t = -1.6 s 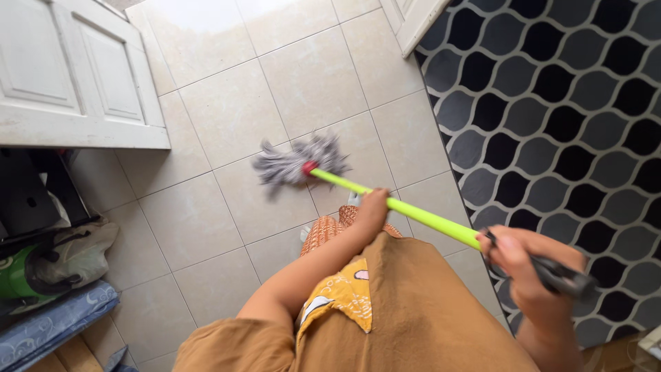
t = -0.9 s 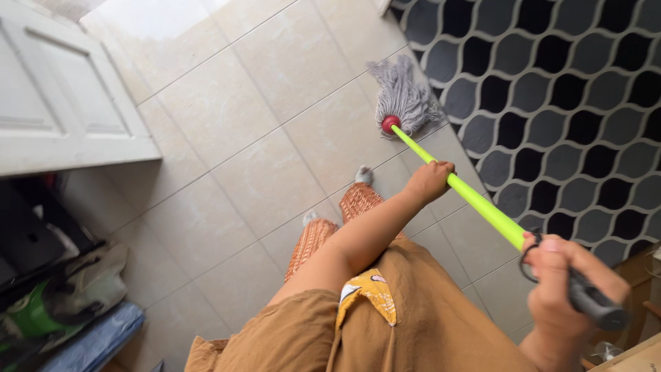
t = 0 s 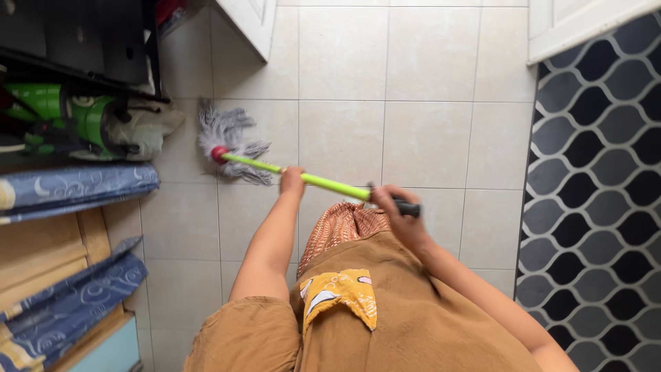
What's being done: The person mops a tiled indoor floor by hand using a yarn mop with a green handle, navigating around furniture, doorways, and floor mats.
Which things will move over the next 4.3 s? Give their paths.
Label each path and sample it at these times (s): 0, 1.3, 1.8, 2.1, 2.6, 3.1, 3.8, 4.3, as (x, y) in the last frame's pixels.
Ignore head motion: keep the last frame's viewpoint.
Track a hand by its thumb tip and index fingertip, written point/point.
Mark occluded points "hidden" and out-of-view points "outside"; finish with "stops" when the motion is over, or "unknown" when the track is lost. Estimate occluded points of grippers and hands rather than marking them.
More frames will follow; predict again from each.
yarn mop with green handle: (273, 168) (264, 119) (214, 150) (235, 177) (148, 191) (260, 193) (411, 236) (259, 228)
left hand: (302, 173)/(306, 173) (303, 124)/(308, 126) (260, 150)/(264, 149) (292, 183)/(294, 184) (199, 192)/(186, 187) (319, 192)/(309, 192) (441, 246)/(439, 239) (302, 222)/(303, 223)
right hand: (379, 193)/(372, 199) (369, 126)/(361, 139) (293, 165)/(292, 172) (327, 199)/(325, 219) (204, 194)/(210, 203) (359, 238)/(348, 254) outside (360, 281)/(355, 275)

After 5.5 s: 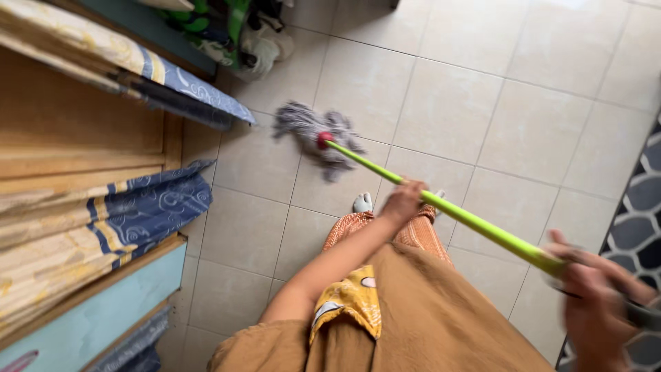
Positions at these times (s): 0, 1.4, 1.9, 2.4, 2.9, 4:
yarn mop with green handle: (390, 177) (500, 239) (647, 253) (496, 282) (653, 295) outside
left hand: (425, 198)/(423, 188) (477, 238)/(478, 233) (592, 252)/(590, 248) (472, 276)/(474, 270) (583, 294)/(588, 292) outside/(642, 371)
right hand: (580, 263)/(560, 262) outside outside outside outside outside

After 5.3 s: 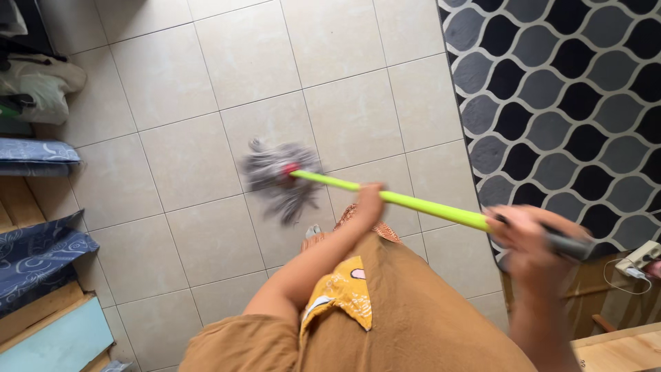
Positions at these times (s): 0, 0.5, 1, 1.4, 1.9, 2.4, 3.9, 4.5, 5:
yarn mop with green handle: (351, 186) (393, 193) (262, 248) (326, 257) (491, 241) (457, 272) (307, 307) (237, 302) (350, 265)
left hand: (383, 192)/(385, 194) (425, 205)/(424, 201) (305, 233)/(306, 232) (366, 242)/(369, 244) (503, 239)/(507, 236) (462, 274)/(463, 269) (346, 290)/(346, 289) (286, 264)/(295, 266) (396, 248)/(397, 247)
right hand: (507, 214)/(501, 218) (472, 296)/(470, 297) (369, 279)/(369, 292) (453, 358)/outside outside outside outside (313, 363)/outside outside

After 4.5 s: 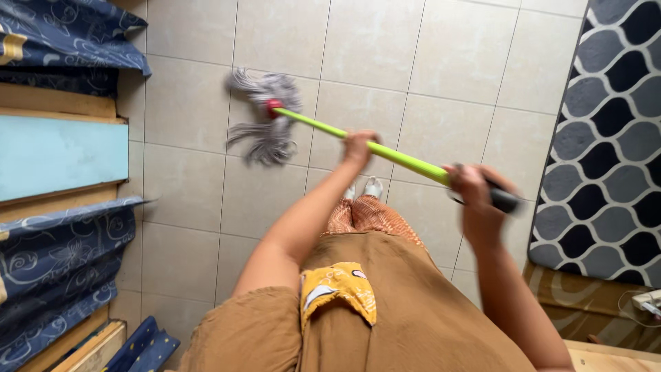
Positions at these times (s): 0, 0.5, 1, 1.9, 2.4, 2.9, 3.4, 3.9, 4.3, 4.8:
yarn mop with green handle: (339, 133) (488, 127) (358, 78) (204, 63) (314, 95) (204, 89) (186, 113) (327, 189) (302, 198) (147, 162)
left hand: (371, 140)/(378, 145) (500, 158)/(501, 157) (401, 106)/(402, 107) (258, 81)/(260, 78) (367, 151)/(366, 137) (261, 119)/(257, 114) (235, 119)/(229, 118) (376, 203)/(376, 200) (352, 212)/(350, 210) (195, 159)/(197, 160)
right hand: (469, 169)/(455, 185) (553, 192)/(544, 198) (522, 110)/(514, 138) (269, 87)/(265, 85) (300, 147)/(308, 144) (293, 106)/(292, 119) (268, 136)/(257, 144) (382, 307)/(376, 327) (390, 318)/(385, 338) (209, 203)/(206, 204)

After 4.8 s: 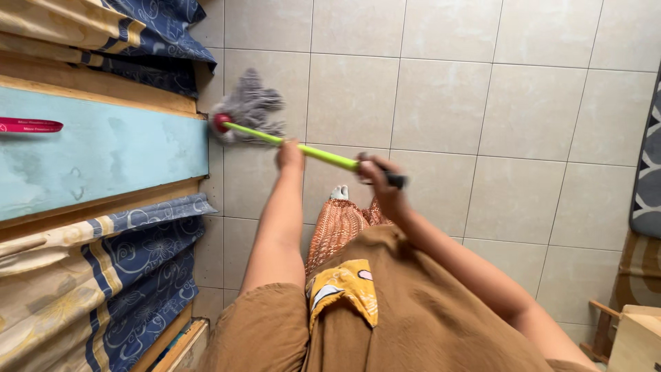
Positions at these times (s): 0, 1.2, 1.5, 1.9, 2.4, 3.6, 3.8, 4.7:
yarn mop with green handle: (275, 139) (350, 180) (268, 186) (303, 209) (445, 266) (286, 268) (362, 295) (424, 279)
left hand: (300, 141)/(299, 143) (390, 197)/(386, 194) (303, 184)/(303, 185) (330, 200)/(333, 204) (467, 262)/(465, 260) (321, 263)/(321, 268) (395, 296)/(395, 297) (425, 278)/(422, 274)
right hand: (371, 167)/(363, 170) (474, 281)/(455, 281) (364, 216)/(354, 217) (404, 249)/(393, 256) outside (378, 342)/(370, 335) outside outside

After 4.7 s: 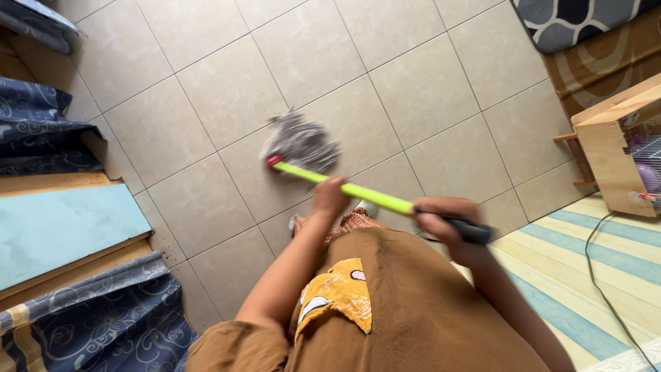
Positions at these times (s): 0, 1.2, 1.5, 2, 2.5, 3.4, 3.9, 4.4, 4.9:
yarn mop with green handle: (315, 178) (481, 15) (466, 33) (381, 97) outside outside (547, 98) (506, 129) (602, 121)
left hand: (349, 188)/(346, 186) (469, 64)/(469, 61) (464, 87)/(458, 84) (390, 126)/(392, 127) (542, 56)/(545, 53) (639, 111)/(644, 106) (530, 142)/(531, 136) (490, 166)/(492, 168) (552, 161)/(555, 164)
right hand: (425, 218)/(418, 221) (482, 78)/(497, 78) (564, 86)/(576, 89) (526, 88)/(518, 93) outside outside outside outside outside

